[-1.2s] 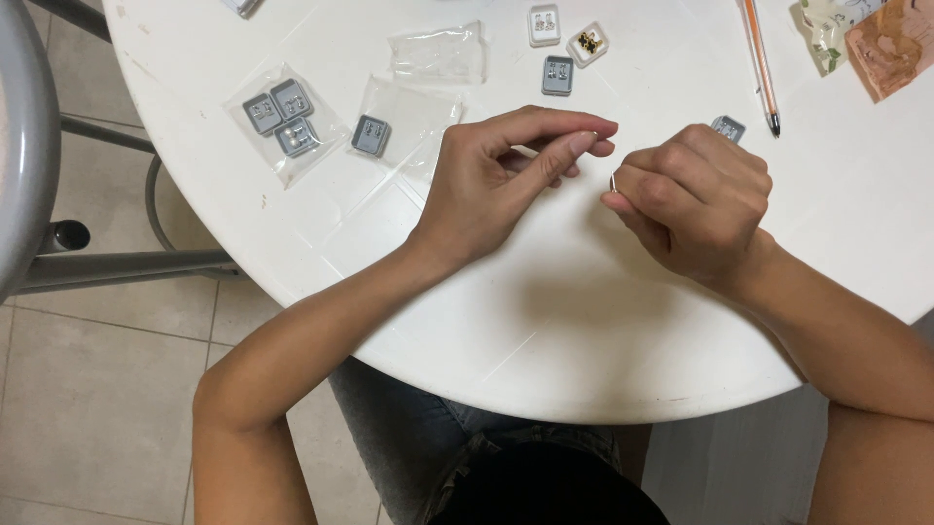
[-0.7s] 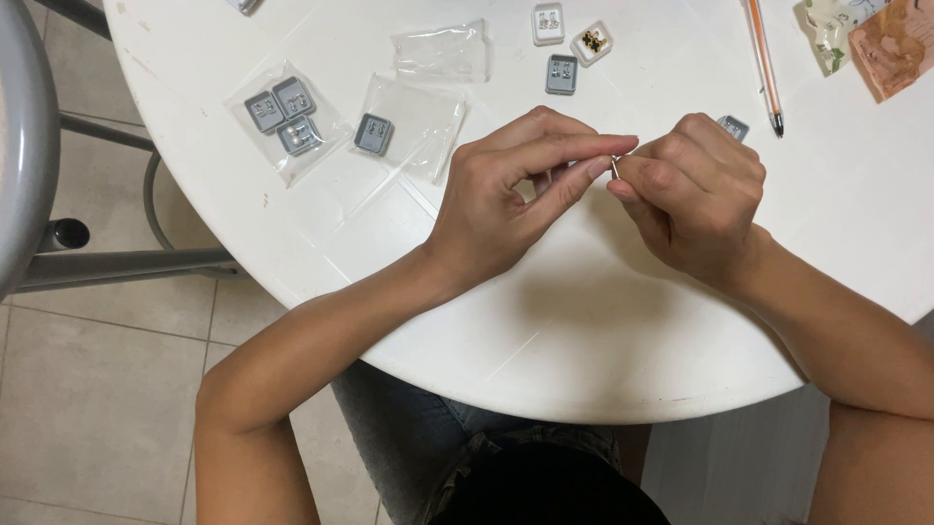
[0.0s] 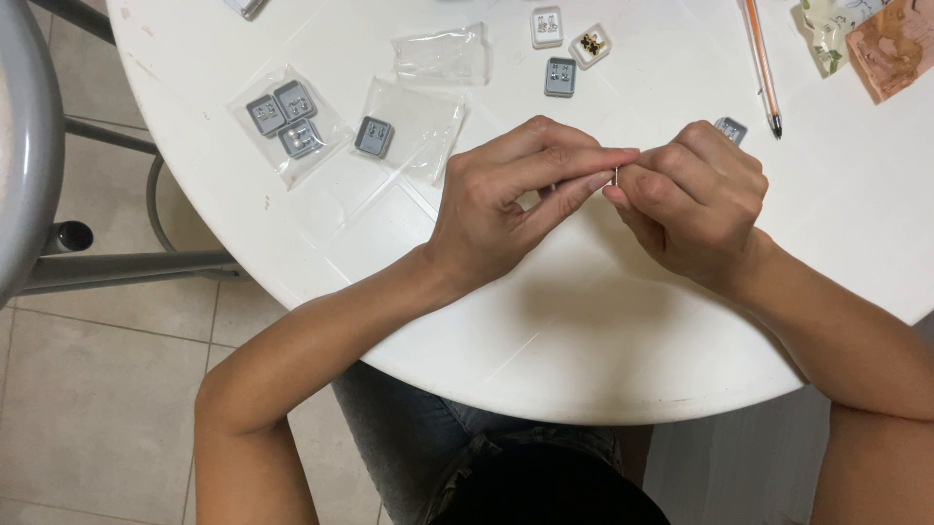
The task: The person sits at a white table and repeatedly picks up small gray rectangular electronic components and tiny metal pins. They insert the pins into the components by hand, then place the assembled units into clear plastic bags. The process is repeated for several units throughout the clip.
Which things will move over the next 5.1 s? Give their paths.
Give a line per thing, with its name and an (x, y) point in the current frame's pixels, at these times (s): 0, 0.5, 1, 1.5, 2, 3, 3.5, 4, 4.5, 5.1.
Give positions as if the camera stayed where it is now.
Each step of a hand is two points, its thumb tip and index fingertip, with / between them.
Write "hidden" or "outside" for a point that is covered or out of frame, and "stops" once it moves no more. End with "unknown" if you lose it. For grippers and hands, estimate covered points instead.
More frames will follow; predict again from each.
tiny silver metal pin: (616, 176) (613, 183) (613, 181) hidden hidden hidden hidden hidden (540, 123) (540, 123)
tiny metal stud pin: hidden hidden hidden hidden hidden hidden hidden (583, 113) (602, 180) (591, 219)
left hand: (602, 171)/(625, 154) (596, 168)/(627, 157) (596, 171)/(623, 158) (595, 156)/(609, 133) (481, 114)/(500, 139) (492, 116)/(513, 147) (514, 132)/(535, 101) (584, 170)/(574, 101) (588, 179)/(590, 163) (591, 221)/(589, 202)
right hand: (621, 179)/(636, 191) (620, 189)/(636, 196) (613, 183)/(635, 199) (602, 153)/(618, 157) (561, 155)/(570, 146) (580, 129)/(575, 121) (567, 132)/(585, 139) (587, 124)/(595, 115) (608, 178)/(621, 166) (635, 207)/(646, 204)

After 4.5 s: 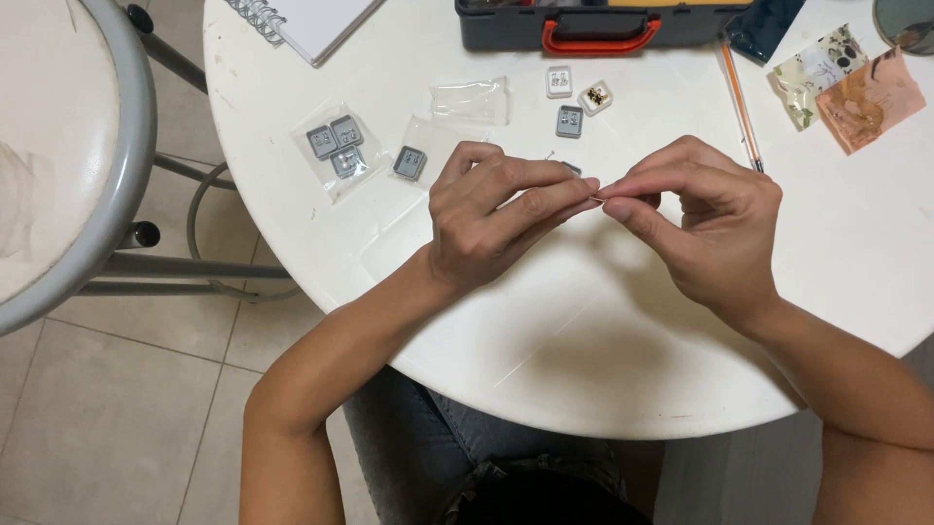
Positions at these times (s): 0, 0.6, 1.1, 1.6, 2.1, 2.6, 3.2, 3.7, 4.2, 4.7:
tiny metal stud pin: (598, 200) (588, 225) (594, 240) (603, 203) (610, 172) (617, 147) (600, 186) (597, 186) (597, 200) (597, 203)
left hand: (586, 196)/(588, 183) (588, 228)/(586, 211) (595, 243)/(590, 223) (564, 187)/(594, 182) (567, 178)/(586, 183) (557, 144)/(562, 144) (578, 163)/(593, 160) (587, 179)/(583, 172) (586, 191)/(587, 177) (590, 195)/(595, 187)
right hand: (605, 202)/(615, 192) (628, 225)/(637, 225) (619, 228)/(637, 229) (610, 196)/(596, 231) (608, 189)/(609, 211) (626, 144)/(631, 148) (592, 185)/(610, 184) (593, 190)/(612, 189) (593, 204)/(612, 203) (588, 209)/(608, 207)

